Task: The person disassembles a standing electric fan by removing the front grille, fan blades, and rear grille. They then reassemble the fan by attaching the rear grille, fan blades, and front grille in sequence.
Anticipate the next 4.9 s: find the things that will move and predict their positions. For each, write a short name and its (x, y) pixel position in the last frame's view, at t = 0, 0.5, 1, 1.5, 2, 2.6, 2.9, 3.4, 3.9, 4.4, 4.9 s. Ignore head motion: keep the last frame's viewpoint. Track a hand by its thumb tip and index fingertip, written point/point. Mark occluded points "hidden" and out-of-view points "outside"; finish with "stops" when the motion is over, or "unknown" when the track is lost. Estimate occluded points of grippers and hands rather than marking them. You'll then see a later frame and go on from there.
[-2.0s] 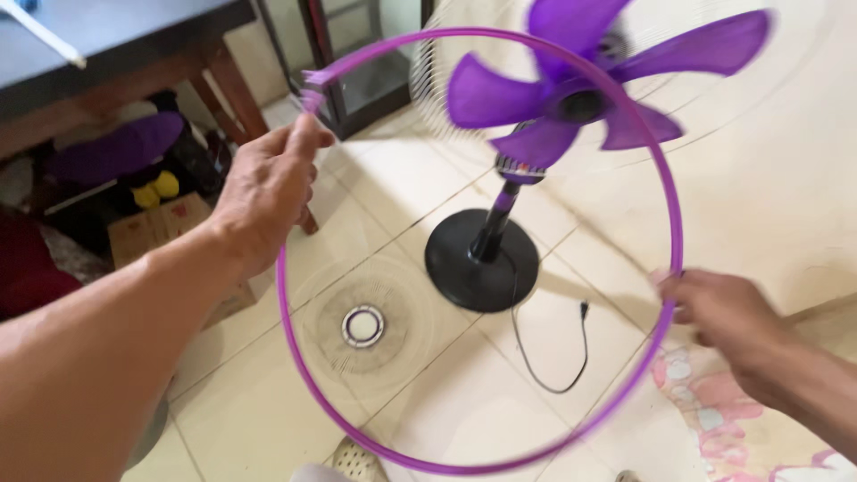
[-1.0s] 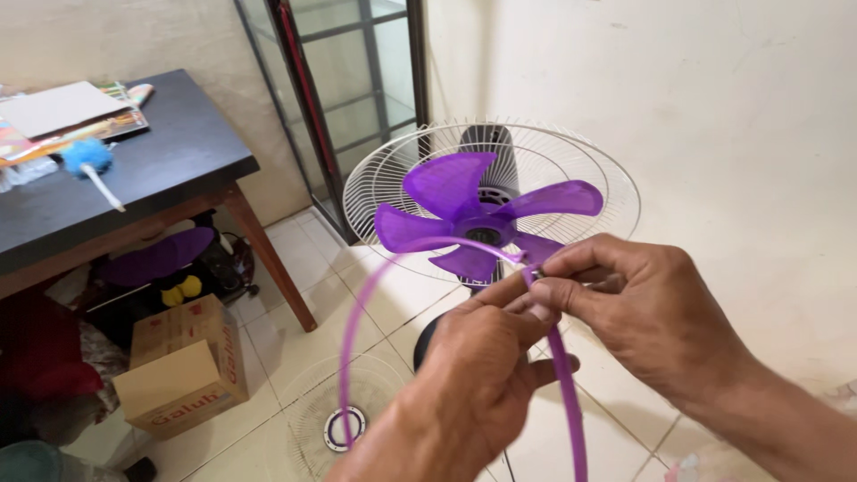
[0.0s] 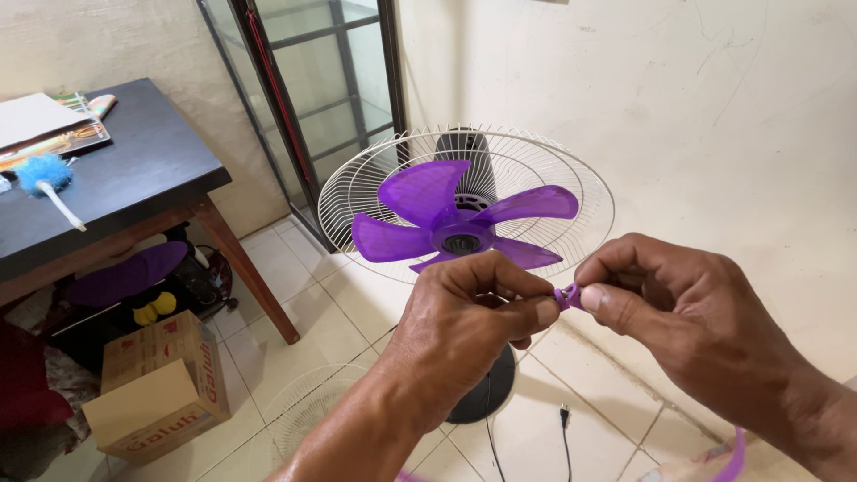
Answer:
purple plastic grille rim ring: (569, 402) (575, 408) (578, 405) (479, 396) (374, 467) (399, 245) (488, 205) (477, 228) (488, 221) (493, 216) (487, 212)
left hand: (555, 308)/(548, 306) (568, 309)/(553, 301) (570, 308)/(551, 302) (381, 317)/(380, 281) outside/(336, 474) (372, 207)/(351, 200) (304, 221)/(290, 226) (318, 240)/(330, 240) (353, 236)/(351, 233) (354, 235)/(352, 235) (352, 221)/(346, 214)
right hand: (591, 296)/(584, 295) (603, 288)/(591, 294) (602, 283)/(591, 299) (576, 281)/(575, 264) (463, 345)/(460, 347) (527, 325)/(553, 314) (649, 239)/(636, 252) (605, 246)/(605, 247) (617, 244)/(620, 253) (618, 241)/(619, 251) (619, 218)/(625, 225)

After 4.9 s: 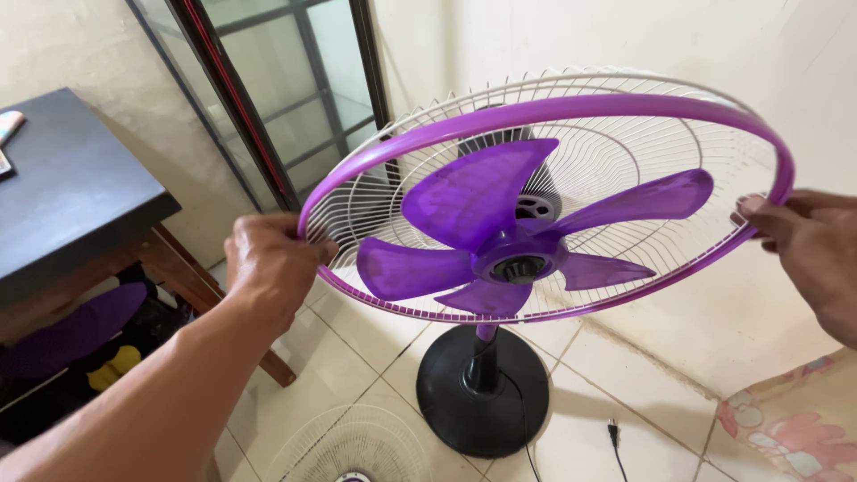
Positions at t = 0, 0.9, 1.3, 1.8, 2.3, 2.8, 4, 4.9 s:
purple plastic grille rim ring: (544, 209) (560, 215) (514, 199) (502, 211) (532, 215) stops
white wire front grille with purple hub: (354, 473) (354, 473) (354, 473) (354, 473) (354, 473) (354, 473) (406, 454) (562, 402)
left hand: (334, 247)/(324, 237) (368, 240)/(346, 213) (393, 307)/(383, 293) (401, 308)/(389, 307) (394, 382)/(379, 382) outside (333, 481)/(361, 471) (225, 260)/(232, 249)
right hand: (742, 194)/(742, 204) (746, 245)/(777, 207) (633, 294)/(615, 279) (598, 268)/(605, 287) (600, 345)/(590, 335) (448, 461)/(465, 445) (496, 457)/(509, 412) (746, 387)/(770, 299)

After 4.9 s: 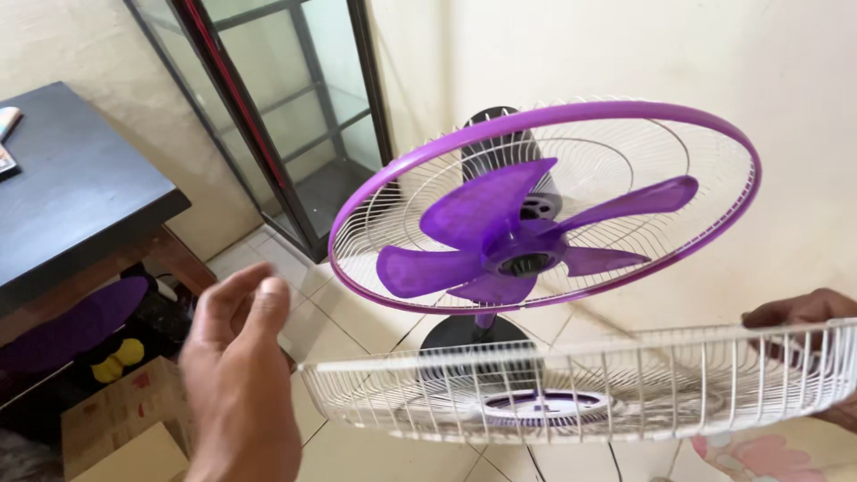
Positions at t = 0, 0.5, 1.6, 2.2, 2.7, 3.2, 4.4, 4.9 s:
purple plastic grille rim ring: (544, 206) (544, 206) (544, 206) (561, 208) (553, 196) (555, 183) (546, 184) (518, 170)
white wire front grille with purple hub: (562, 392) (582, 294) (553, 250) (559, 253) (551, 246) (549, 231) (550, 248) (535, 240)
left hand: (284, 285)/(283, 271) (290, 280)/(311, 309) (295, 232)/(325, 250) (308, 213)/(340, 263) (344, 240)/(372, 254) (386, 190)/(321, 188) (363, 241)/(371, 240) (347, 238)/(361, 224)
right hand: (727, 382)/(749, 303) (735, 306)/(749, 242) (786, 211)/(746, 200) (785, 191)/(719, 193) (782, 159)/(714, 173) (770, 153)/(715, 169) (780, 163)/(716, 164) (760, 147)/(714, 148)

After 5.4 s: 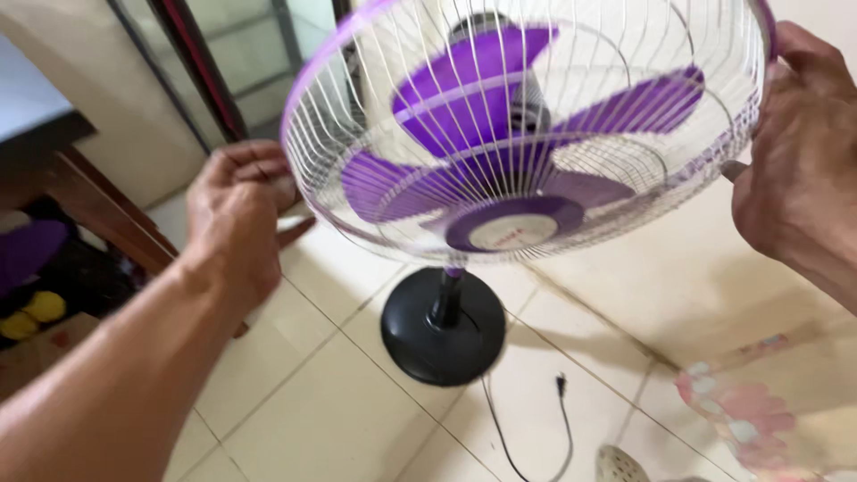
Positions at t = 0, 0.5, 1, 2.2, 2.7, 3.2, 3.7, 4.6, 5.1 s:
purple plastic grille rim ring: (526, 107) (534, 102) (534, 110) (528, 117) (528, 119) (523, 117) (545, 116) (540, 123) (528, 119)
left hand: (295, 170)/(283, 145) outside (486, 29)/outside (355, 195)/(296, 108) (349, 182)/(290, 102) (378, 95)/(296, 25) outside (509, 81)/outside (474, 142)/outside
right hand: (763, 83)/(733, 63) outside/(712, 38) (718, 18)/(708, 53) (662, 192)/(727, 101) (705, 192)/(747, 133) (753, 153)/(732, 135) (780, 32)/(748, 33) (691, 109)/(758, 36) (696, 155)/(741, 78)

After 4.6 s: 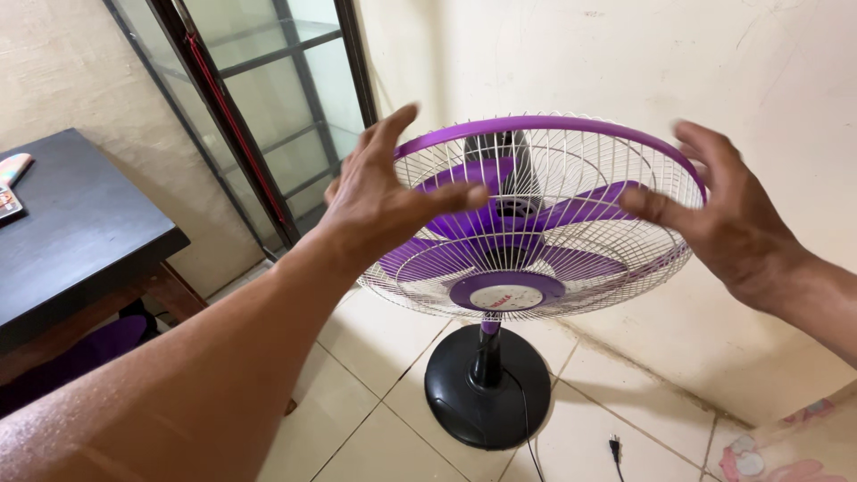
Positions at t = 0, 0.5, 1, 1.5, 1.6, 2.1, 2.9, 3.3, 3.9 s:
purple plastic grille rim ring: (529, 210) (519, 206) (504, 211) (473, 249) stops
white wire front grille with purple hub: (516, 249) (513, 255) (501, 256) (481, 285) (481, 285) (481, 285) (481, 285) (481, 285) (472, 288)
left hand: (484, 204)/(413, 108) (464, 248)/(395, 153) (444, 253)/(360, 140) (499, 416)/(322, 171) outside/(326, 254) unknown
right hand: (627, 202)/(677, 138) (649, 229)/(679, 164) (633, 224)/(666, 147) (819, 470)/(799, 205) unknown

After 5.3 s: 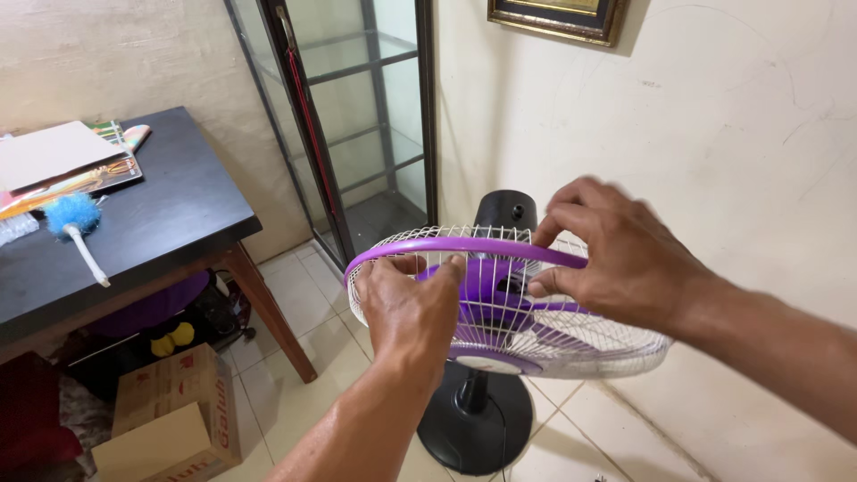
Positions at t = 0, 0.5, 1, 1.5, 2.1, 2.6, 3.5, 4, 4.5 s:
purple plastic grille rim ring: (506, 295) (499, 294) (492, 289) (498, 296) (501, 304) (494, 298) (518, 279) (551, 355) (581, 396)
white wire front grille with purple hub: (501, 329) (496, 330) (493, 326) (491, 330) (494, 331) (493, 327) (518, 315) (503, 320) (579, 357)
left hand: (457, 259)/(422, 274) (461, 262)/(426, 279) (455, 260)/(425, 281) (449, 264)/(419, 280) (440, 287)/(404, 291) (452, 280)/(412, 300) (412, 334)/(390, 283) (453, 339)/(431, 331) (492, 403)/(486, 365)
right hand: (526, 293)/(543, 255) (530, 295)/(558, 261) (553, 316)/(578, 262) (556, 330)/(594, 290) (574, 292)/(587, 286) (574, 317)/(584, 258) (592, 285)/(643, 280) (583, 309)/(591, 307) (637, 354)/(622, 351)

